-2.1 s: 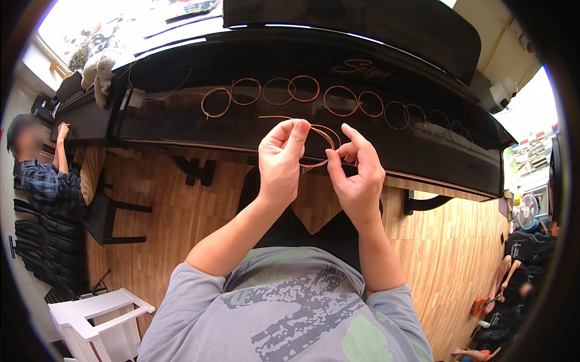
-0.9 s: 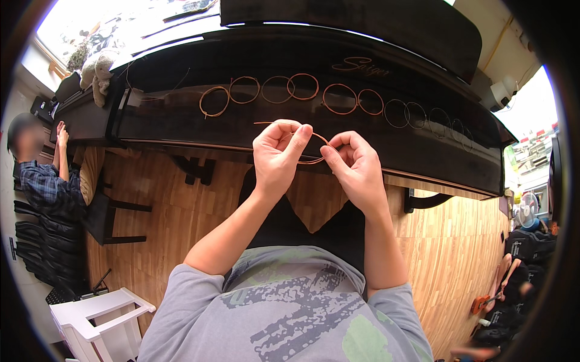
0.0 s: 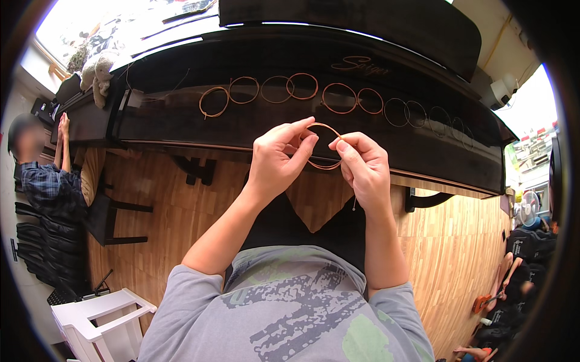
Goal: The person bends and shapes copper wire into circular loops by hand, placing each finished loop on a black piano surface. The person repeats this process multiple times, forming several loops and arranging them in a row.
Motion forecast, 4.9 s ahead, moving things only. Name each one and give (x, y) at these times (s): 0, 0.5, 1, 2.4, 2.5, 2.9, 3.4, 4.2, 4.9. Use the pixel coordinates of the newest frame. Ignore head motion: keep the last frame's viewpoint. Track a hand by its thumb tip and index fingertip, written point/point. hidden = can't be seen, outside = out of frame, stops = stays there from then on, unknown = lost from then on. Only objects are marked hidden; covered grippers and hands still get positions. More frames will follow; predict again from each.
coiled copper wire loop: (321, 147) (329, 153) (326, 146) (324, 153) (321, 151) (320, 136) (320, 133) (321, 146) (326, 142)
left hand: (307, 135)/(311, 121) (308, 148)/(321, 149) (295, 129)/(304, 127) (296, 148)/(300, 155) (298, 145)/(298, 134) (317, 164)/(315, 152) (308, 148)/(308, 135) (321, 118)/(313, 140) (304, 119)/(305, 144)
right hand: (341, 145)/(333, 146) (349, 141)/(341, 143) (351, 140)/(343, 141) (343, 140)/(336, 141) (342, 141)/(336, 143) (346, 138)/(339, 145) (346, 147)/(334, 145) (345, 150)/(340, 153) (346, 158)/(347, 153)

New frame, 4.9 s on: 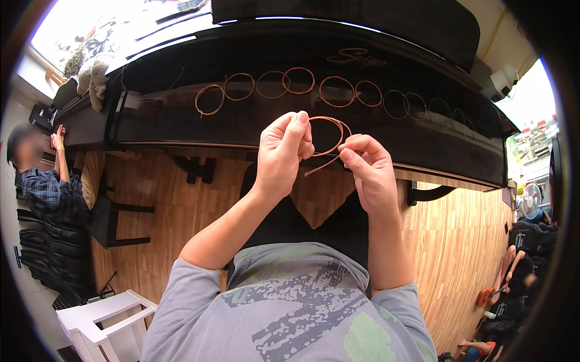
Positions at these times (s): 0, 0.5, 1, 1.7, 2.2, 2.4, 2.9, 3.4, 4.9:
coiled copper wire loop: (324, 137) (329, 138) (330, 139) (323, 136) (336, 141) (327, 140) (330, 136) (336, 154) (327, 126)
left hand: (300, 114)/(302, 140) (306, 119)/(307, 142) (301, 117)/(304, 142) (291, 115)/(302, 137) (314, 140)/(314, 147) (306, 136)/(310, 144) (311, 142)/(317, 145) (325, 164)/(326, 154) (324, 157)/(326, 150)
right hand: (345, 153)/(346, 148) (342, 143)/(348, 139) (343, 140)/(352, 135) (343, 150)/(336, 137) (353, 145)/(348, 143) (344, 145)/(341, 142) (345, 145)/(342, 135) (345, 146)/(345, 141) (341, 143)/(342, 139)

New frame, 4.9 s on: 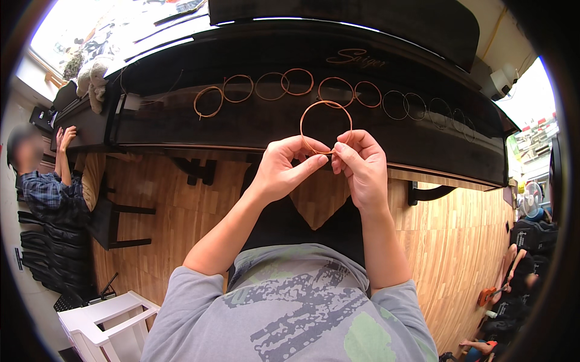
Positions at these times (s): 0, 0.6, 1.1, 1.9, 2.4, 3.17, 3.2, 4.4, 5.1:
coiled copper wire loop: (326, 128) (331, 122) (325, 127) (316, 131) (302, 122) (262, 142) (258, 143) (183, 96) (182, 98)
left hand: (324, 158)/(326, 151) (317, 139)/(323, 148) (302, 134)/(310, 132) (216, 113)/(190, 92) (213, 100)/(184, 82) (269, 174)/(252, 115) (268, 174)/(251, 115) (198, 103)/(173, 82) (147, 102)/(141, 102)
right hand: (341, 144)/(341, 140) (335, 144)/(339, 142) (333, 147)/(335, 144) (335, 140)/(330, 137) (322, 134)/(317, 129) (281, 139)/(277, 134) (281, 139)/(277, 134) (258, 131)/(257, 129) (210, 143)/(215, 147)

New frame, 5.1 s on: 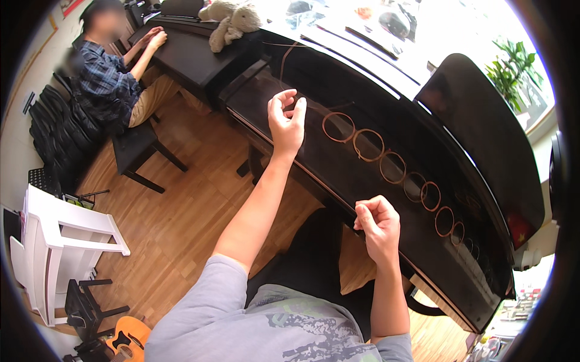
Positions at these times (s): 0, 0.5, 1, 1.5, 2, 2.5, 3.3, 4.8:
long copper wire: (283, 82) (281, 67) (236, 78) (225, 157) (293, 196) (306, 194) (346, 134) (359, 111)
left hand: (303, 99)/(293, 91) (280, 55)/(291, 56) (235, 75)/(241, 71) (218, 167)/(227, 176) (279, 218)/(288, 230) (290, 230)/(296, 240) (359, 21)/(356, 21) (383, 21)/(381, 18)
right hand: (360, 205)/(359, 209) (338, 201)/(342, 206) (335, 202)/(339, 207) (337, 188)/(336, 194) (312, 160)/(303, 166) (306, 173)/(308, 180) (333, 149)/(333, 159) (359, 165)/(355, 171)

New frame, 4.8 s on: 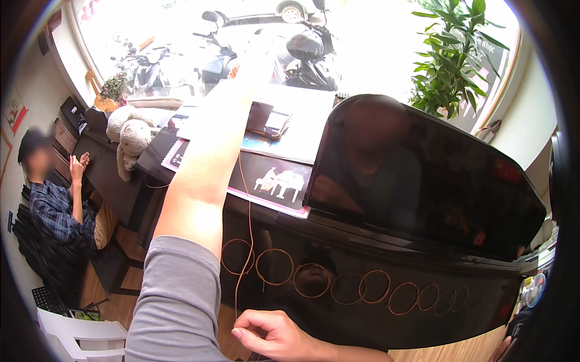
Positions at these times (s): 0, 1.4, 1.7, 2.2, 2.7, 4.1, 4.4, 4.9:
long copper wire: (249, 237) (214, 311) (223, 287) (225, 306) (190, 358) outside outside outside
left hand: (269, 68)/(267, 64) (215, 237)/(224, 255) (208, 234)/(213, 253) (227, 264)/(226, 285) outside outside outside outside
right hand: (238, 332)/(242, 332) outside (241, 262)/(249, 259) (265, 127)/(279, 123) (261, 118)/(273, 104) outside outside outside

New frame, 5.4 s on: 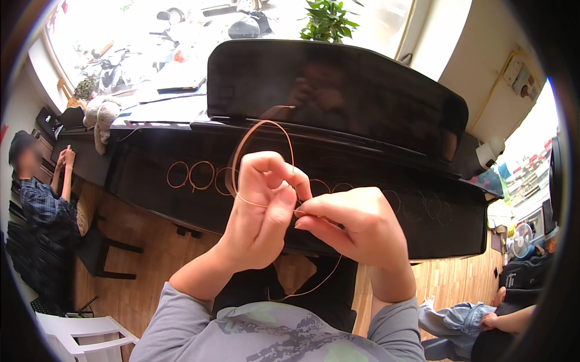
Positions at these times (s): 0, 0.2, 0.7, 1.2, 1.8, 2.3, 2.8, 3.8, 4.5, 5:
long copper wire: (269, 176) (261, 143) (342, 98) (389, 169) (305, 258) (311, 266) (344, 271) (290, 283) (289, 276) (274, 278)
left hand: (291, 191)/(289, 168) (273, 154)/(276, 122) (348, 133)/(365, 103) (353, 110)/(374, 96) (298, 272)/(294, 248) (285, 282)/(288, 273) (225, 261)/(225, 262) (247, 274)/(259, 270) (246, 278)/(254, 270) (267, 276)/(283, 271)
right hand: (304, 224)/(307, 214) (310, 192)/(310, 181) (394, 148)/(401, 142) (414, 153)/(403, 131) (301, 278)/(306, 262) (311, 271)/(313, 267) (345, 271)/(350, 272) (309, 287)/(314, 274) (311, 272)/(318, 268) (295, 291)/(291, 285)

